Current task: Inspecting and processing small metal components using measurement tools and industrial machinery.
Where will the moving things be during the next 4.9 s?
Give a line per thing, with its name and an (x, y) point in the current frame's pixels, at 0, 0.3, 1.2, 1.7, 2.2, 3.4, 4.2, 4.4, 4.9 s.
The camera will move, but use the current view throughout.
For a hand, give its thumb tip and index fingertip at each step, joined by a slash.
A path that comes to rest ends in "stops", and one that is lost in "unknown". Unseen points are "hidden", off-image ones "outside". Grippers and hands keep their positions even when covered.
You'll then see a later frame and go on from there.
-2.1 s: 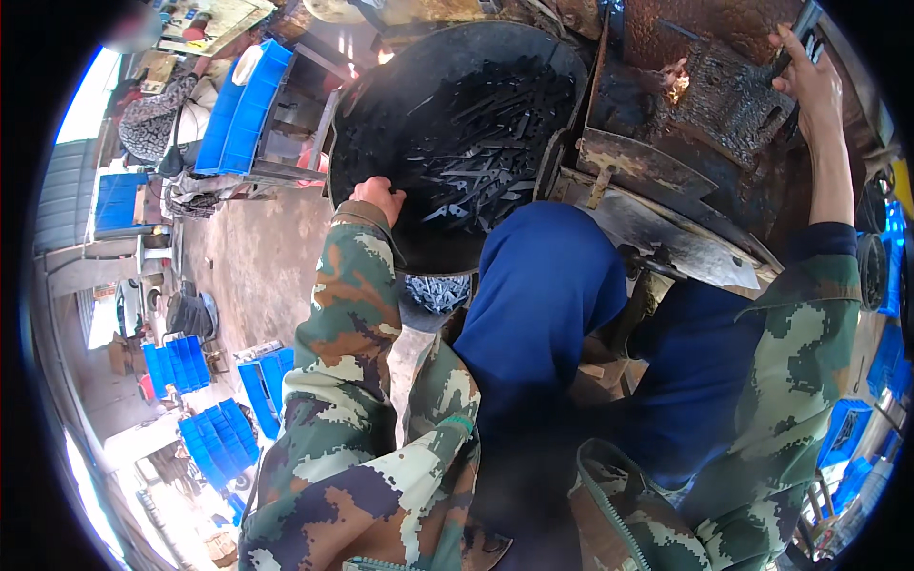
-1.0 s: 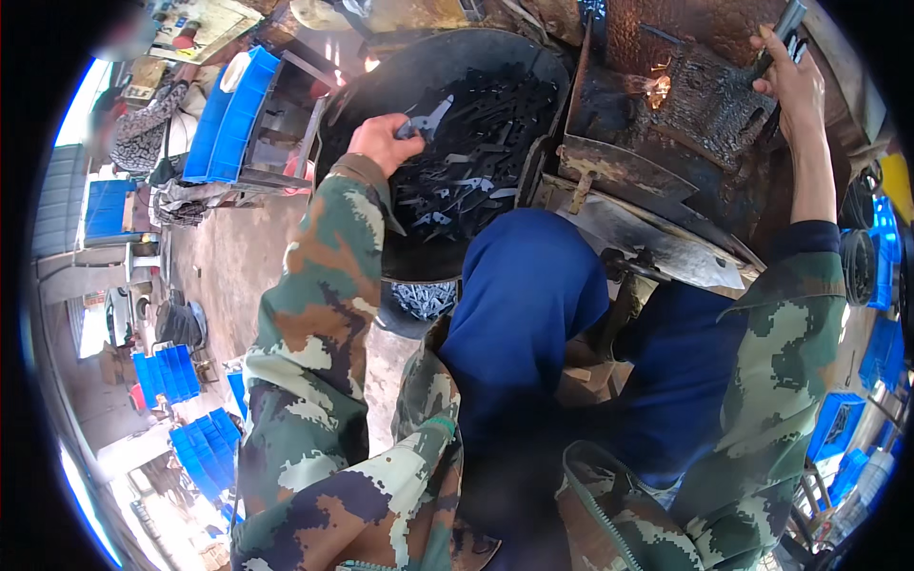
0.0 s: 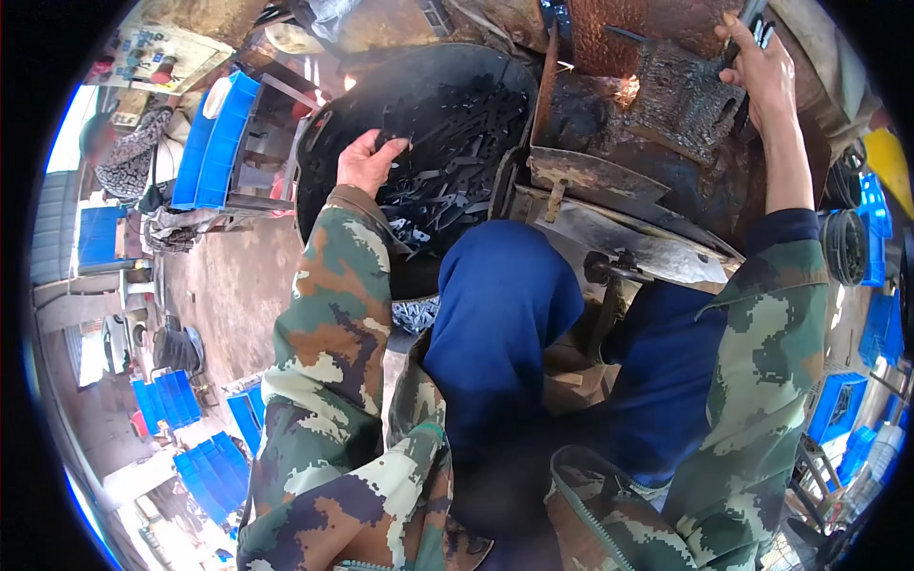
steel lever handle of the grinding fixture: (734, 41) (732, 28) (738, 29) (770, 45) (781, 46) (703, 245) (675, 268) stops
bundle of ground metal plier blanks: (761, 36) (753, 28) (764, 37) (793, 55) (802, 61) (701, 258) (775, 163) (775, 151) (767, 144)
handful of dark metal plier blanks: (388, 128) (446, 80) (711, 30) (746, 49) (757, 56) (671, 51) (661, 83) (699, 78) (658, 66)
single metal plier blank: (624, 33) (624, 33) (624, 33) (624, 33) (624, 33) (624, 33) (723, 125) (724, 98) (720, 126)
left hand: (403, 145)/(401, 142) (461, 88)/(459, 91) (695, 48)/(706, 65) (725, 58)/(726, 77) (747, 73)/(744, 67) (675, 73)/(657, 79) (648, 96)/(639, 96) (697, 99)/(692, 114) (652, 86)/(657, 99)
right hand: (728, 19)/(724, 26) (719, 13)/(720, 16) (730, 21)/(730, 24) (753, 36)/(748, 39) (767, 43)/(760, 45) (694, 246)/(687, 219) (749, 141)/(739, 139) (752, 122)/(740, 117) (743, 119)/(733, 117)

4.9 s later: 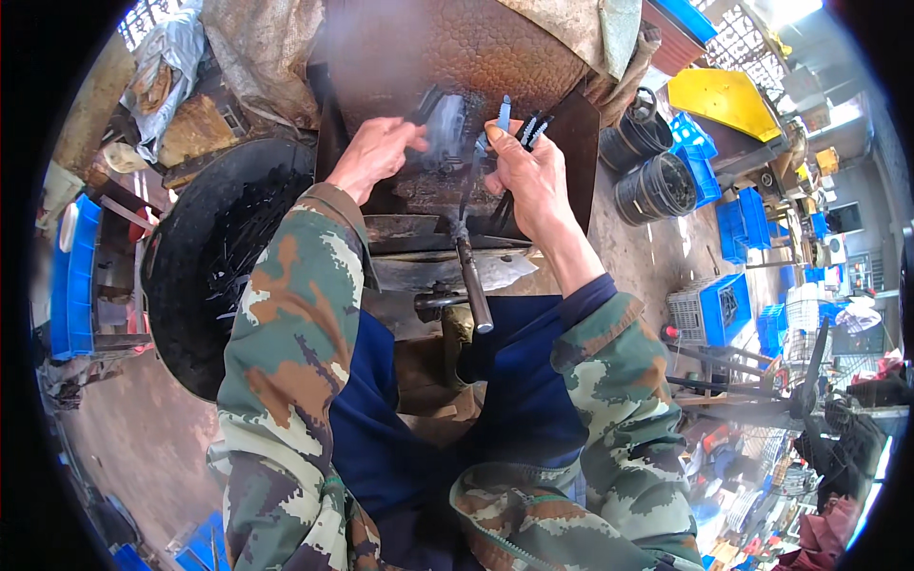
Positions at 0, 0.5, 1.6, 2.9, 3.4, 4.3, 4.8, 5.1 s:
steel lever handle of the grinding fixture: (471, 278) (471, 278) (471, 278) (491, 134) (494, 53) (497, 47) stops
bundle of ground metal plier blanks: (527, 140) (541, 146) (571, 160) (511, 142) (523, 58) stops
handful of dark metal plier blanks: (423, 111) (436, 148) (434, 143) (401, 90) (447, 83) (219, 245) (206, 254) (208, 263)
single metal plier blank: (486, 143) (496, 153) (561, 150) hidden hidden hidden hidden hidden
left hand: (419, 132)/(428, 140) (420, 161)/(418, 156) (415, 150)/(408, 151) (393, 98)/(398, 107) (429, 96)/(432, 101) (229, 260)/(223, 252) (221, 258)/(220, 256) (214, 272)/(216, 263)
right hand: (498, 129)/(492, 131) (512, 138)/(501, 139) (556, 132)/(544, 140) (471, 141)/(479, 131) (485, 55)/(491, 66) (482, 51)/(483, 58) stops

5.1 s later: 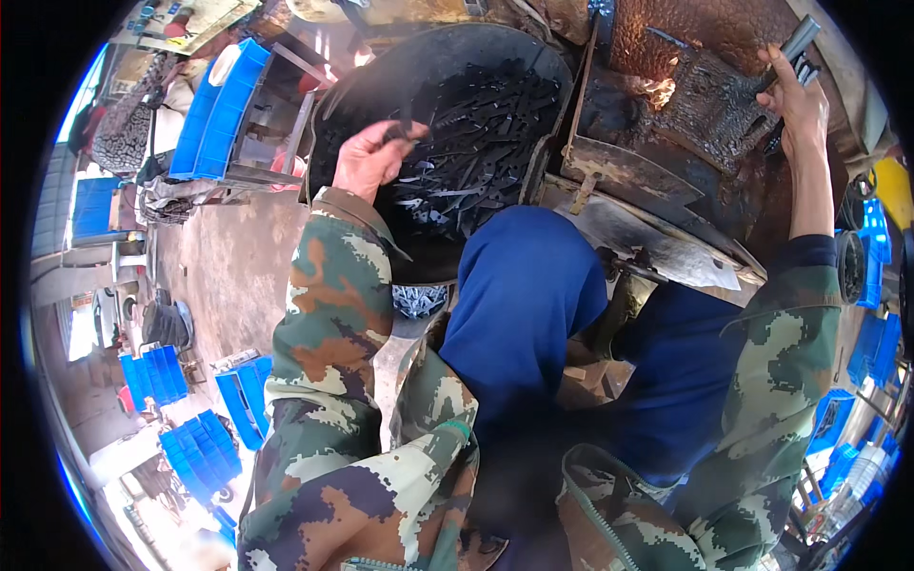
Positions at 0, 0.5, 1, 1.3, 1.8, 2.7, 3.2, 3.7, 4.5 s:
steel lever handle of the grinding fixture: (784, 56) (781, 52) (785, 63) (780, 57) (782, 54) (782, 52) (772, 39) (786, 49) (784, 50)
bundle of ground metal plier blanks: (804, 73) (801, 71) (807, 77) (802, 71) (803, 70) (797, 72) (777, 62) (789, 76) (792, 74)
handful of dark metal plier blanks: (400, 128) (396, 129) (400, 139) (394, 134) (348, 122) (491, 68) (769, 79) (723, 42) (705, 25)
left hand: (405, 140)/(410, 131) (399, 140)/(394, 137) (412, 150)/(392, 147) (399, 147)/(387, 147) (360, 126)/(360, 131) (489, 88)/(498, 100) (778, 101)/(762, 121) (717, 62)/(719, 78) (705, 43)/(707, 56)

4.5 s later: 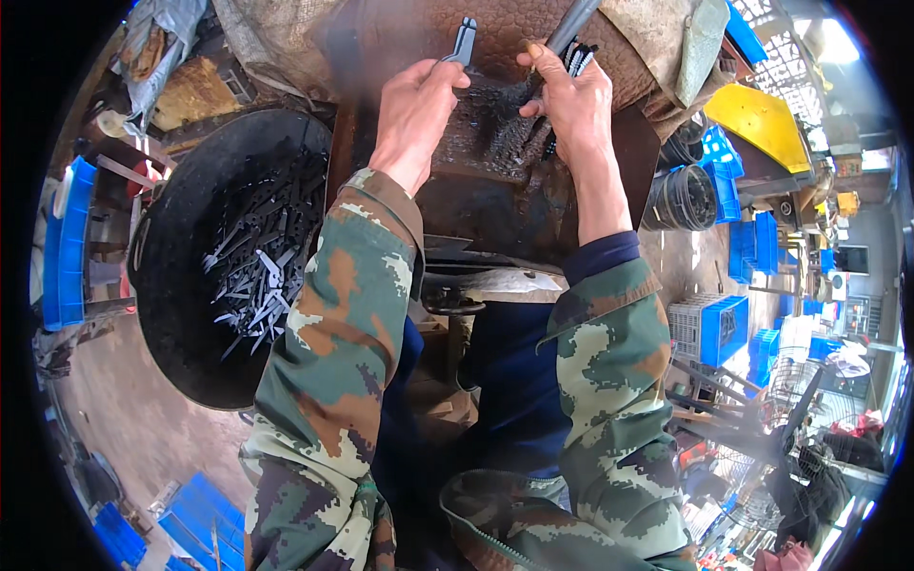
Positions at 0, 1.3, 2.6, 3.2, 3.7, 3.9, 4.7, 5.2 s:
steel lever handle of the grinding fixture: (557, 43) (560, 60) (513, 336) (513, 336) (513, 336) (513, 336) (513, 336) (523, 321)
bundle of ground metal plier blanks: (576, 63) (570, 74) (604, 172) (589, 164) (622, 187) (622, 194) (575, 242) (534, 301)
handful of dark metal plier blanks: (460, 47) (441, 55) (473, 120) (501, 112) (470, 144) (474, 149) (611, 141) outside
single metal plier blank: hidden hidden (543, 152) (538, 149) (568, 179) (584, 179) hidden hidden
left hand: (459, 69)/(465, 82) (452, 80)/(447, 93) (457, 138)/(449, 132) (500, 127)/(499, 149) (445, 158)/(443, 159) (449, 160)/(453, 153) (605, 199)/(613, 189) outside
right hand: (535, 46)/(534, 53) (530, 60)/(530, 66) (576, 160)/(565, 154) (555, 145)/(546, 146) (607, 157)/(586, 166) (620, 158)/(596, 163) (548, 251)/(547, 238) (509, 297)/(502, 266)

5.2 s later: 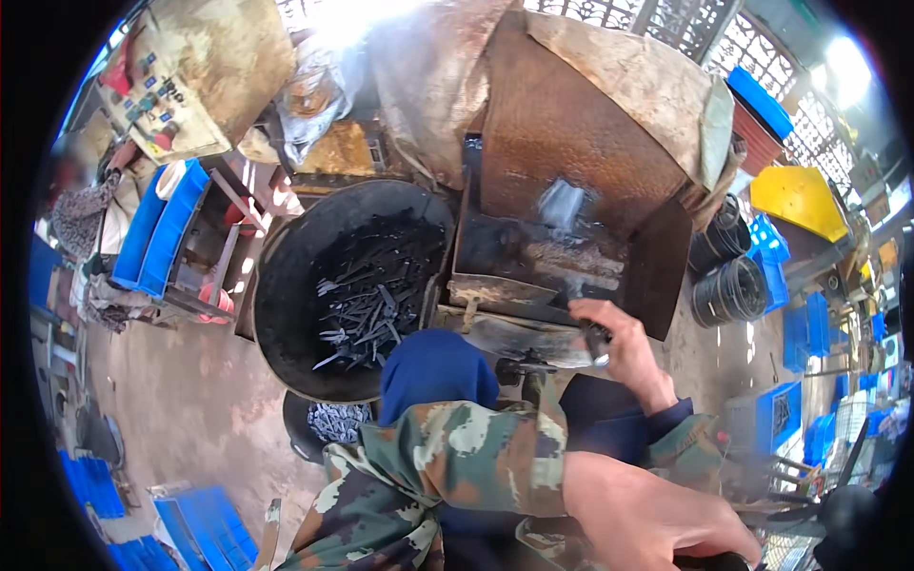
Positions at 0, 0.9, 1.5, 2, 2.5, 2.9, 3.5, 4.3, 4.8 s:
steel lever handle of the grinding fixture: (593, 337) (616, 155) (612, 153) (615, 153) (621, 149) (602, 137) (603, 132) (611, 142) (610, 138)
bundle of ground metal plier blanks: (600, 340) (632, 171) (627, 168) (629, 169) (620, 166) (605, 156) (583, 143) (592, 153) (591, 149)
handful of dark metal plier blanks: (721, 562) (759, 504) (759, 502) (750, 496) (377, 264) hidden hidden (506, 147) (542, 154)
left hand: outside outside/(770, 545) outside/(777, 539) (688, 567)/(734, 528) (372, 285)/(369, 279) (332, 301)/(337, 279) (316, 280)/(317, 272) (486, 153)/(494, 167) (533, 161)/(532, 180)
right hand: (581, 338)/(578, 311) (604, 159)/(607, 160) (602, 158)/(607, 158) (603, 159)/(607, 159) (594, 157)/(605, 156) (574, 151)/(590, 143) (578, 154)/(591, 146) stops

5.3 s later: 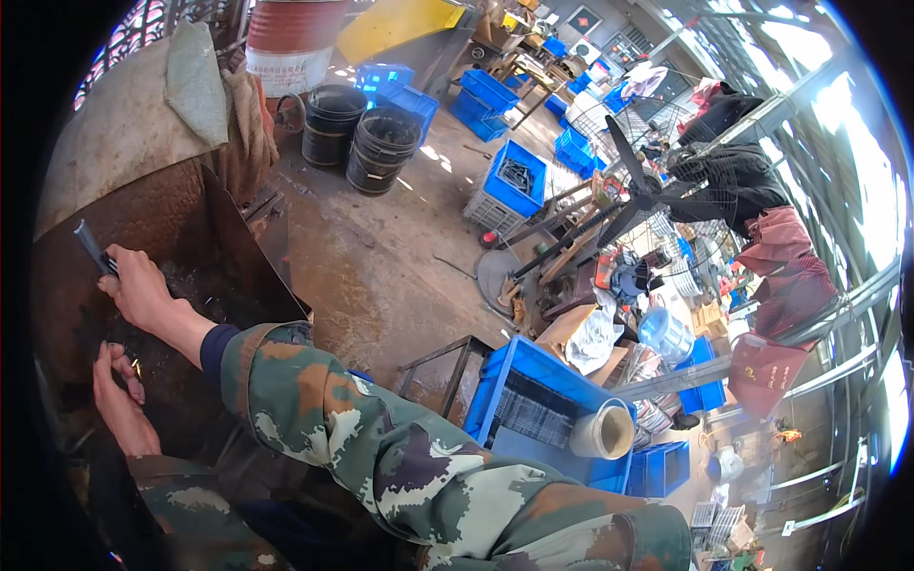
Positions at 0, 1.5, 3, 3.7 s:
steel lever handle of the grinding fixture: (97, 251) (97, 254) (231, 406) (265, 439)
bundle of ground metal plier blanks: (111, 263) (111, 268) hidden (184, 324)
left hand: (101, 346)/(114, 345) (101, 346)/(113, 348) (106, 347)/(110, 341) (156, 370)/(155, 371)
right hand: (109, 280)/(115, 265) (109, 285)/(111, 260) (244, 422)/(225, 419) (174, 347)/(178, 345)

